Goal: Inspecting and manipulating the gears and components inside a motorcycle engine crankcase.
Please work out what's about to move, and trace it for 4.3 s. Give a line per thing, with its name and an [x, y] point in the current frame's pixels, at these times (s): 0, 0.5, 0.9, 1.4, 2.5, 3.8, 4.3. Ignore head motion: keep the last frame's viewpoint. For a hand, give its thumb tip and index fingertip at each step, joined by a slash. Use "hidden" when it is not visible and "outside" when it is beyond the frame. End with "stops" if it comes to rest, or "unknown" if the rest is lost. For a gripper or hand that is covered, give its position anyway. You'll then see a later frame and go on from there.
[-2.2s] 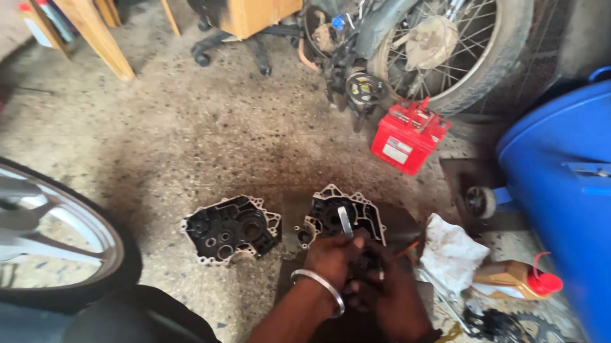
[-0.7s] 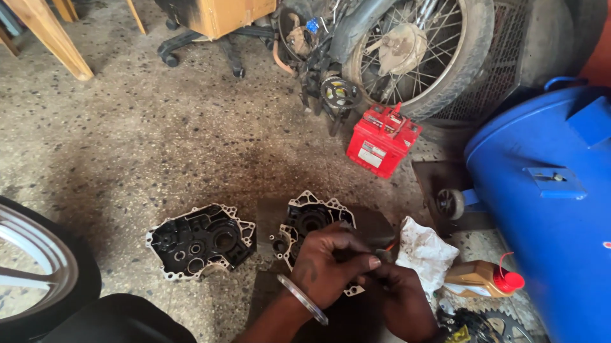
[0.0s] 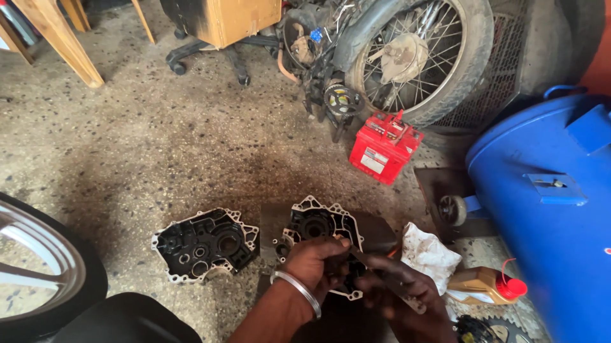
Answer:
flat metal scraper blade: [388, 280] [470, 255] [378, 239] [320, 287] hidden [346, 264] hidden
left hand: [344, 243]/[342, 248] [310, 218]/[316, 229] [248, 288]/[246, 271] [302, 276]/[310, 289] [268, 286]/[263, 285] [254, 292]/[251, 292] [269, 245]/[266, 249]
right hand: [398, 309]/[377, 263] [438, 243]/[421, 234] [378, 251]/[374, 220] [326, 296]/[318, 280] [314, 287]/[312, 282] [343, 272]/[340, 256] [350, 268]/[346, 255]

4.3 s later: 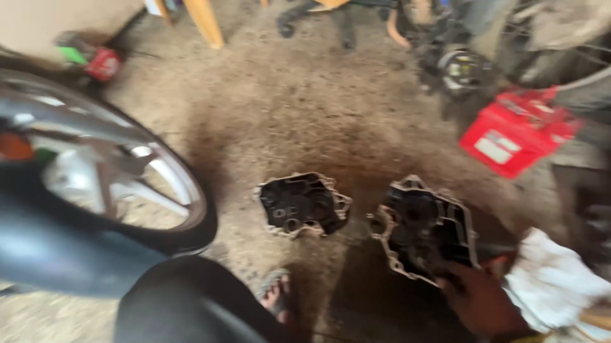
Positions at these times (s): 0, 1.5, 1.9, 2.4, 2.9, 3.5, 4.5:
left hand: [356, 238]/[351, 241] [387, 266]/[384, 264] [385, 267]/[380, 266] [384, 264]/[383, 260] [384, 266]/[381, 262] [388, 266]/[383, 263] [389, 267]/[386, 263]
right hand: [445, 287]/[443, 270] [394, 268]/[393, 265] [393, 268]/[394, 265] [391, 265]/[393, 264] [389, 265]/[391, 264] [390, 266]/[394, 264] [392, 270]/[389, 264]

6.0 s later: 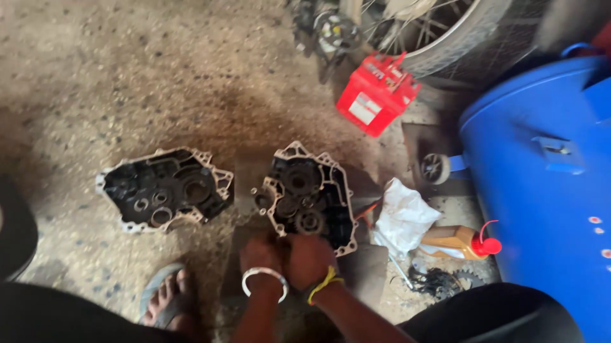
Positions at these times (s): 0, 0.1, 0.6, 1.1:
left hand: [276, 243]/[275, 242] [280, 245]/[278, 246] [258, 264]/[255, 267] [277, 232]/[273, 232]
right hand: [278, 251]/[280, 244] [279, 254]/[281, 248] [279, 245]/[286, 246] [291, 249]/[292, 240]

